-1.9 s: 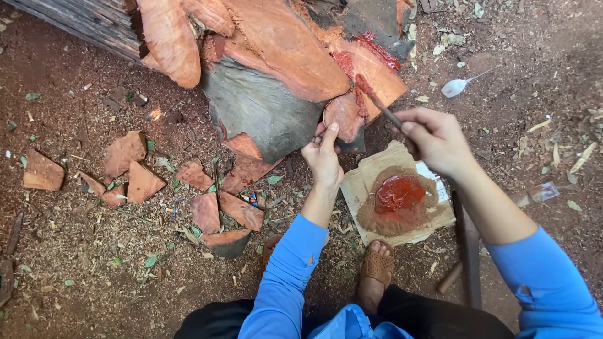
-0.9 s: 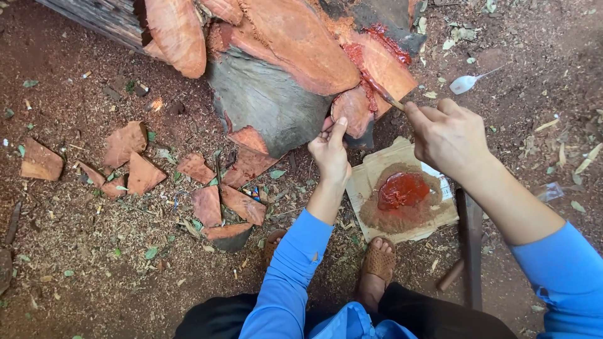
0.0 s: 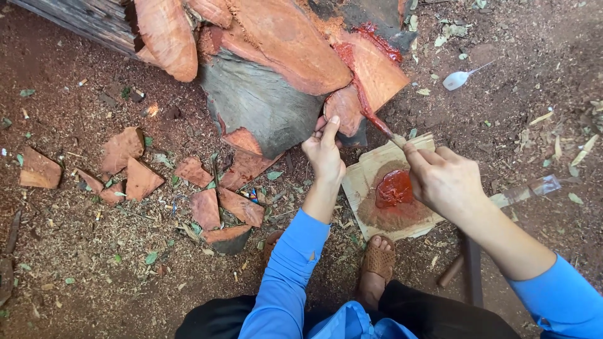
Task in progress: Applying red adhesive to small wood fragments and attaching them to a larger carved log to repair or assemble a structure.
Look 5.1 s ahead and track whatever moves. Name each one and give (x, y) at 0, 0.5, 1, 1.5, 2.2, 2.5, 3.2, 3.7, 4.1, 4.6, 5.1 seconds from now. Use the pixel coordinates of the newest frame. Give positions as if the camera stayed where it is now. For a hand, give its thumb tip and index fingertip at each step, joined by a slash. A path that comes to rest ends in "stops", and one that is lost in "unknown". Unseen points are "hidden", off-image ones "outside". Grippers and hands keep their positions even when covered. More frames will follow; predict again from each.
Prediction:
thin stick applicator with red-coated tip: (392, 136) (408, 133) (407, 139) (403, 135) (397, 136) (408, 127) (418, 208) (439, 172) (454, 54) (443, 48) (449, 149)
left hand: (336, 118)/(327, 117) (335, 118)/(327, 119) (334, 119)/(322, 120) (333, 129)/(325, 116) (340, 125)/(324, 115) (340, 122)/(324, 113) (320, 131)/(313, 121) (330, 130)/(323, 118) (333, 124)/(323, 112) (344, 125)/(331, 115) (338, 131)/(328, 117)
right hand: (423, 163)/(409, 148) (437, 162)/(432, 147) (434, 167)/(427, 156) (433, 161)/(426, 148) (424, 160)/(416, 151) (430, 151)/(420, 136) (429, 230)/(429, 219) (459, 199)/(457, 183) (481, 68)/(476, 64) (468, 66)/(463, 54) (463, 168)/(467, 154)

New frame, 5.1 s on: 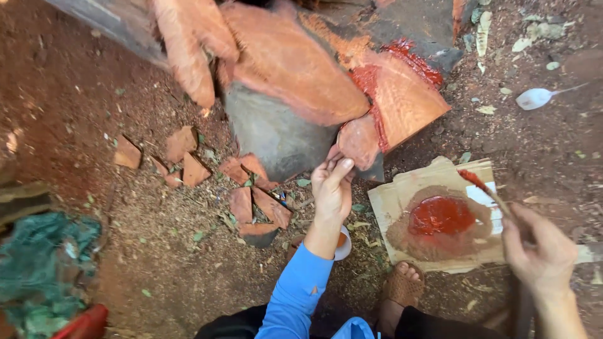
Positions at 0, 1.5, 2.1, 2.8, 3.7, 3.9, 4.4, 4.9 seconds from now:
thin stick applicator with red-coated tip: (493, 195) (407, 244) (407, 243) (418, 251) stops
left hand: (347, 164)/(341, 147) (317, 168)/(316, 165) (323, 163)/(313, 165) (321, 163)/(316, 157) (315, 166)/(309, 162) (314, 165)/(309, 160) (316, 164)/(314, 156) (317, 165)/(315, 156)
right hand: (509, 221)/(518, 205) (414, 252)/(417, 249) (391, 255)/(393, 250) (390, 192)/(387, 189) (328, 121)/(327, 124) (323, 120)/(321, 121) (329, 129)/(317, 122) (341, 122)/(328, 116)

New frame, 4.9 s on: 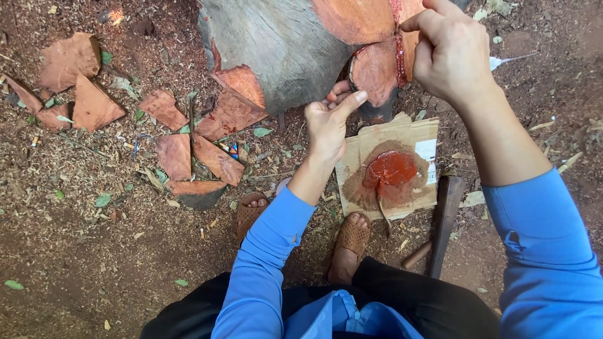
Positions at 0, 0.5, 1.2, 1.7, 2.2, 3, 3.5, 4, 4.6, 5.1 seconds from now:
left hand: (359, 98)/(352, 88) (359, 98)/(352, 88) (361, 98)/(353, 88) (368, 93)/(342, 100) (375, 95)/(360, 90) (373, 102)/(365, 89) (371, 99)/(367, 91) (374, 99)/(368, 92) (371, 95)/(360, 87) (368, 91)/(352, 83)
right hand: (429, 37)/(410, 27) (420, 43)/(410, 35) (465, 92)/(478, 86) (425, 192)/(431, 191) (429, 195)/(432, 194) (460, 147)/(468, 151) (419, 207)/(427, 195) (364, 196)/(367, 178) (389, 182)/(391, 179) (413, 84)/(411, 81)

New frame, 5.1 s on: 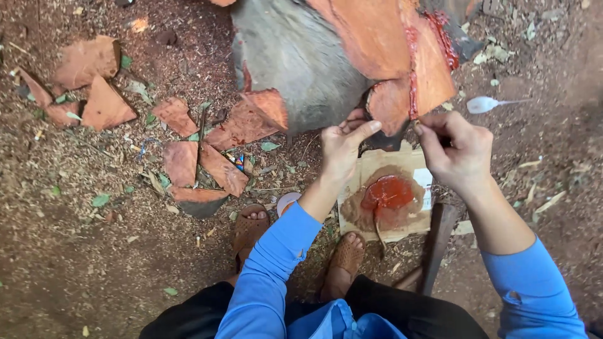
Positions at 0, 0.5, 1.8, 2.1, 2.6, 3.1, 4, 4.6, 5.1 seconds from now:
small white glue bottle with long nozzle: (481, 105) (481, 105) (481, 105) (481, 105) (481, 105) (493, 105) (479, 126) (475, 124) (499, 128)
right hand: (423, 125)/(422, 122) (383, 88)/(387, 91) (382, 83)/(400, 77) (487, 88)/(502, 104) (493, 133)/(508, 131) (489, 106)/(501, 106) (481, 134)/(488, 114) (476, 130)/(484, 110) (492, 131)/(507, 115)

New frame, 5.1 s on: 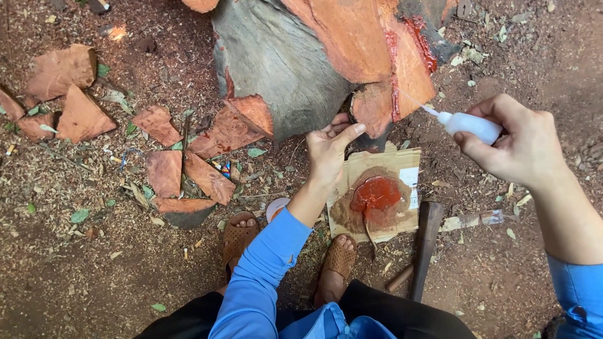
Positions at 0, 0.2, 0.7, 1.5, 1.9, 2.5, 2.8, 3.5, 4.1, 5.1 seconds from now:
small white glue bottle with long nozzle: (472, 127) (468, 124) (468, 123) (465, 128) (465, 127) (442, 129) (454, 138) (460, 140) (463, 121) (470, 121)
right hand: (466, 131)/(479, 115) (463, 130)/(475, 114) (465, 130)/(475, 111) (460, 133)/(469, 118) (461, 131)/(471, 119) (437, 127)/(445, 121) (443, 138)/(454, 129) (453, 141)/(466, 139) (451, 126)/(464, 124) (410, 215)/(413, 214)

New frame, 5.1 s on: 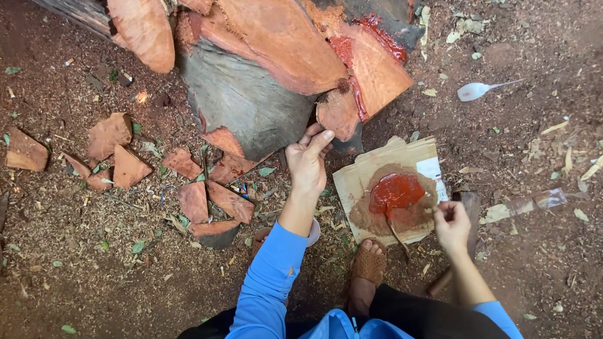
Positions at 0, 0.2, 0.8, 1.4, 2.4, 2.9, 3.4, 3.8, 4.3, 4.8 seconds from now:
thin stick applicator with red-coated tip: (394, 233) (394, 233) (392, 233) (392, 231) (407, 232) (406, 231) (403, 230) stops
right hand: (435, 208)/(439, 206) (418, 227)/(425, 223) (405, 239)/(407, 233) (396, 247)/(400, 245) (415, 253)/(418, 248) (414, 249)/(415, 243) stops

